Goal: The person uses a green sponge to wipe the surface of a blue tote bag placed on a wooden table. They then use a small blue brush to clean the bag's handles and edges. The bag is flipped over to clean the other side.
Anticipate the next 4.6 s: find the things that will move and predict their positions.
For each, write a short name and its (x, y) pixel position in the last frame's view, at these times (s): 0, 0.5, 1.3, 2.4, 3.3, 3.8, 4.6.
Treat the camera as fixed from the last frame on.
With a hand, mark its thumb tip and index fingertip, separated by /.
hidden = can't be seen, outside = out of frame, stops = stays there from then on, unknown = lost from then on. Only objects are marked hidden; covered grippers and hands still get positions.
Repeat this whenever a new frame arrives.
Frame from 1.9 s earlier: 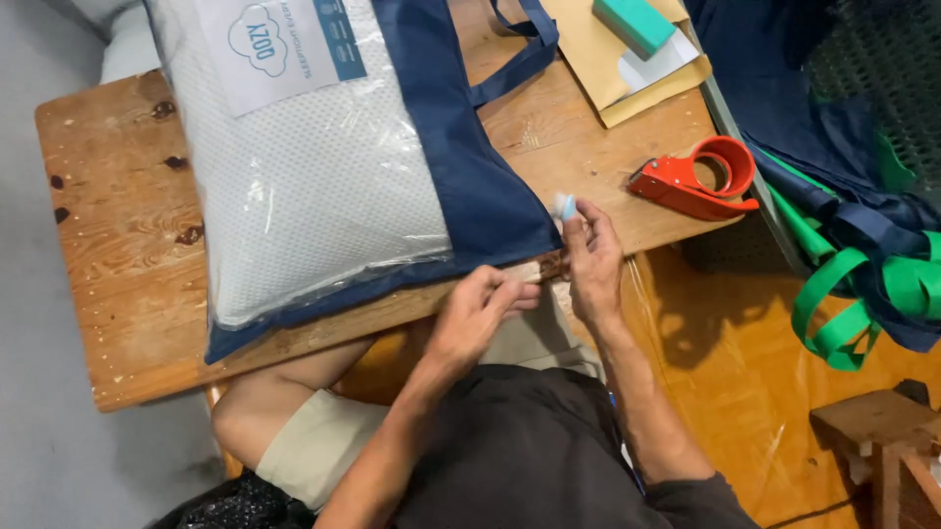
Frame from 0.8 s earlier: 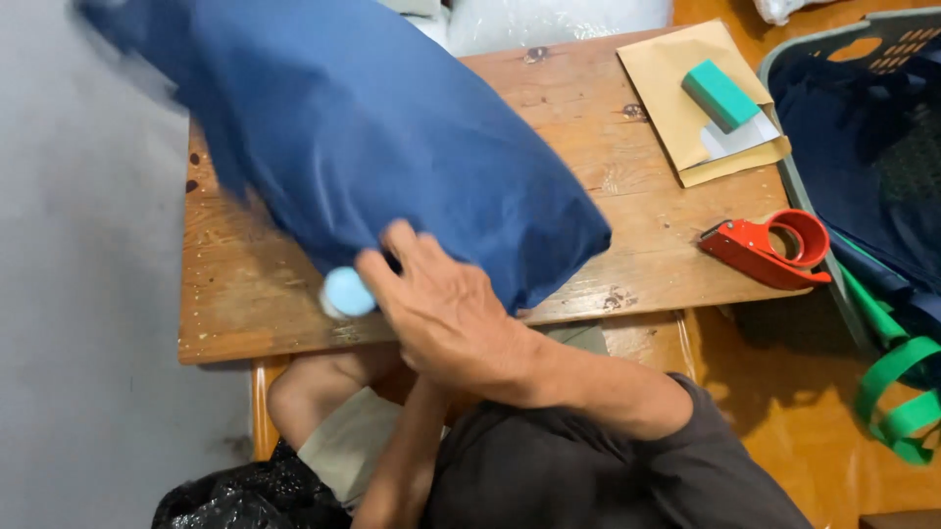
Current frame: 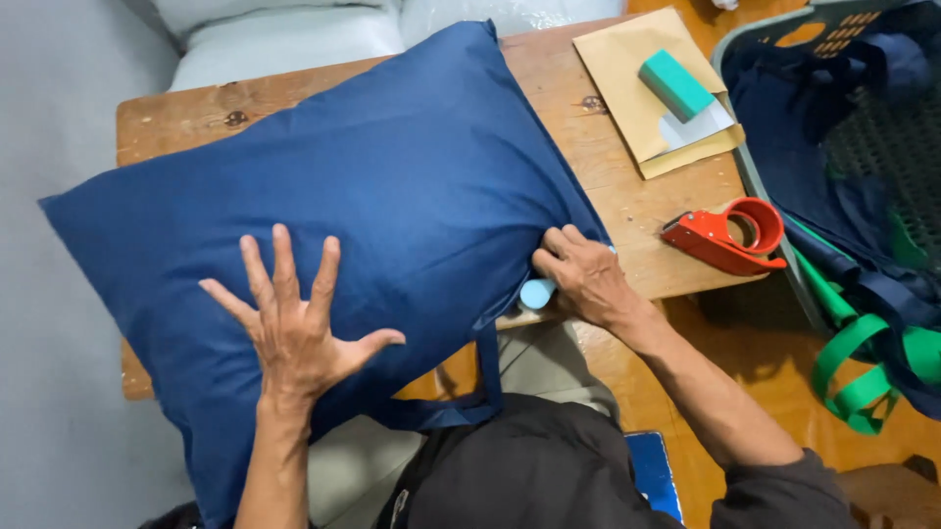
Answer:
blue tote bag with pillow: (324, 250) (343, 232) (361, 217) (354, 223) stops
small light blue brush: (551, 287) (670, 125) (669, 151) stops
green block sponge: (675, 85) (675, 85) (675, 85) (314, 14) (525, 26) (327, 78) (540, 49)
left hand: (407, 334)/(333, 240) (413, 308)/(350, 205) (229, 223)/(139, 199) (409, 234)/(332, 172) (412, 239)/(336, 179) (410, 240)/(330, 181) (409, 231)/(336, 174)
right hand: (539, 279)/(551, 269) (666, 121)/(670, 137) (575, 175)/(564, 169) (329, 40)/(324, 22) (542, 39)/(538, 23) (353, 119)/(328, 91) (542, 65)/(547, 41)

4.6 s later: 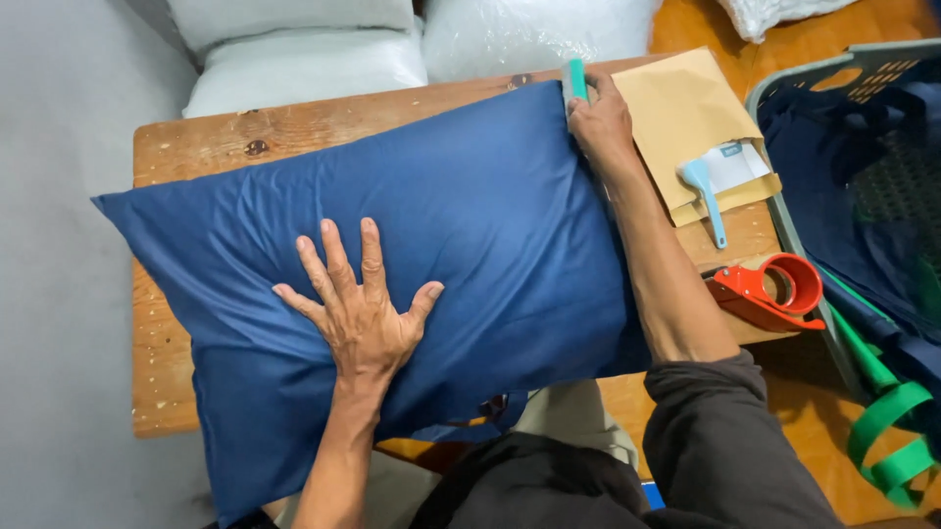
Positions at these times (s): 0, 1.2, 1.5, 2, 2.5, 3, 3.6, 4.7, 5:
blue tote bag with pillow: (385, 279) (382, 269) (380, 277) (391, 270) (386, 271) (389, 268) (410, 264) (397, 267) (408, 265)
green block sponge: (576, 88) (543, 103) (565, 117) (418, 123) (493, 141) (570, 145) (361, 213) (619, 136) (383, 252)
left hand: (439, 283)/(366, 223) (381, 236)/(302, 169) (383, 232)/(305, 166) (374, 249)/(299, 171) (375, 237)/(302, 173) (378, 230)/(302, 168) (301, 243)/(292, 168) (367, 241)/(305, 171) (372, 310)/(325, 216)
right hand: (577, 104)/(582, 76) (556, 121)/(554, 81) (563, 133)/(572, 102) (416, 159)/(398, 91) (492, 169)/(487, 125) (568, 160)/(574, 132) (346, 259)/(323, 188) (605, 148)/(645, 96) (382, 265)/(347, 223)

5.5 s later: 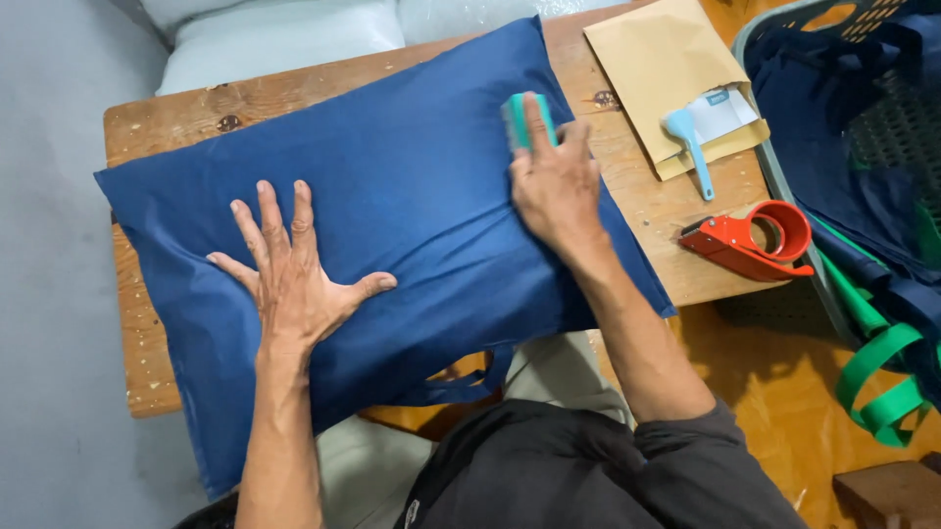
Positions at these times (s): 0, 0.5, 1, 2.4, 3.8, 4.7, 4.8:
green block sponge: (529, 128) (563, 143) (423, 169) (348, 251) (333, 293) (590, 186) (595, 187)
left hand: (395, 278)/(297, 181) (398, 279)/(301, 184) (338, 278)/(294, 186) (348, 311)/(304, 220) (357, 312)/(306, 227) (396, 348)/(306, 226) (393, 348)/(304, 226)
right hand: (515, 151)/(531, 89) (570, 157)/(572, 116) (424, 223)/(431, 173) (359, 295)/(315, 234) (334, 340)/(299, 291) (595, 199)/(603, 159) (600, 200)/(608, 160)

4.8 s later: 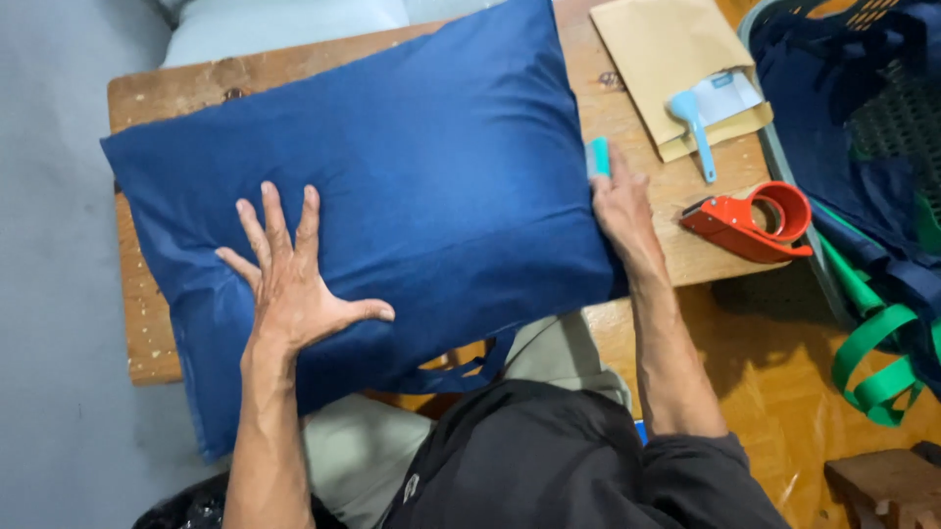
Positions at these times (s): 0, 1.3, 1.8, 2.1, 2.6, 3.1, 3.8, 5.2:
blue tote bag with pillow: (376, 203) (374, 196) (369, 179) (372, 177) (371, 187) (371, 187) (371, 184) (364, 193)
green block sponge: (598, 165) (645, 176) (600, 142) (503, 158) (522, 157) (635, 151) (535, 186) (620, 194)
left hand: (395, 317)/(309, 191) (380, 291)/(289, 206) (366, 268)/(259, 201) (377, 269)/(261, 186) (387, 277)/(313, 195) (386, 281)/(315, 198) (388, 291)/(314, 199) (401, 309)/(324, 220)
right hand: (603, 177)/(611, 139) (642, 193)/(665, 151) (592, 161)/(628, 118) (496, 188)/(521, 132) (514, 188)/(522, 133) (629, 169)/(663, 122) (531, 210)/(567, 145) (613, 192)/(619, 208)

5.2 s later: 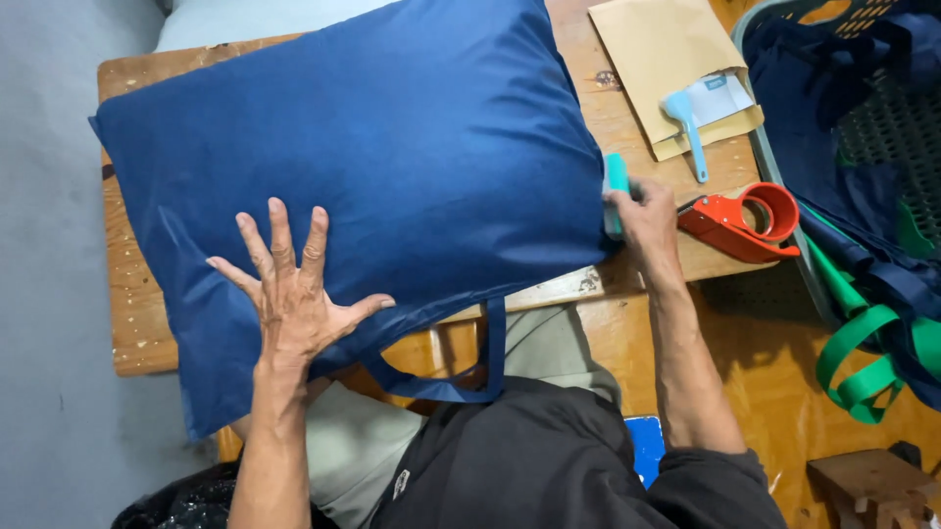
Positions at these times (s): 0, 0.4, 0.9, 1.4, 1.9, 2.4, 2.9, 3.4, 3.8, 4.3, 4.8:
green block sponge: (615, 193) (411, 267) (569, 219) (429, 275) (540, 241) (623, 224) (585, 200) (620, 234) (653, 205) (604, 180) (448, 238)
left hand: (395, 302)/(319, 211) (396, 312)/(314, 207) (398, 311)/(318, 211) (396, 308)/(316, 214) (397, 315)/(316, 214) (398, 311)/(322, 218) (401, 313)/(325, 219) (399, 311)/(324, 220) (390, 308)/(316, 218) (384, 306)/(315, 217) (460, 256)/(417, 204)
right hand: (608, 190)/(613, 206) (416, 291)/(428, 252) (560, 237)/(589, 210) (438, 293)/(445, 262) (527, 259)/(557, 236) (617, 230)/(639, 202) (580, 211)/(610, 165) (607, 248)/(640, 204) (650, 211)/(685, 164) (610, 191)/(608, 151) (440, 272)/(461, 202)

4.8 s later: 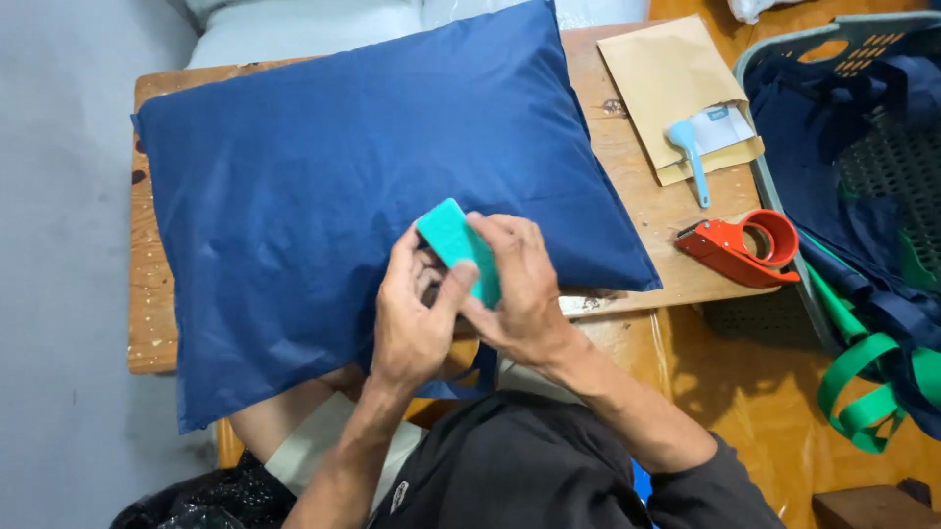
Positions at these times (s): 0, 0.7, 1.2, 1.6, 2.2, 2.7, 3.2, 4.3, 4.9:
blue tote bag with pillow: (379, 191) (396, 192) (430, 196) (428, 193) stops
green block sponge: (460, 250) (203, 282) (181, 224) (453, 146) (235, 169) (168, 187) (336, 167) (272, 210) (252, 232)
left hand: (470, 268)/(431, 218) (179, 270)/(181, 270) (166, 213)/(100, 197) (459, 171)/(432, 99) (244, 169)/(214, 153) (183, 192)/(135, 176) (361, 186)/(307, 135) (303, 223)/(245, 188) (289, 240)/(219, 218)
right hand: (451, 282)/(474, 216) (592, 144)/(585, 150) (611, 148)/(643, 116) (516, 108)/(521, 81) (509, 124)/(516, 88) (519, 123)/(520, 90) (526, 123)/(521, 90) (516, 129)/(519, 95) (524, 126)/(529, 82)

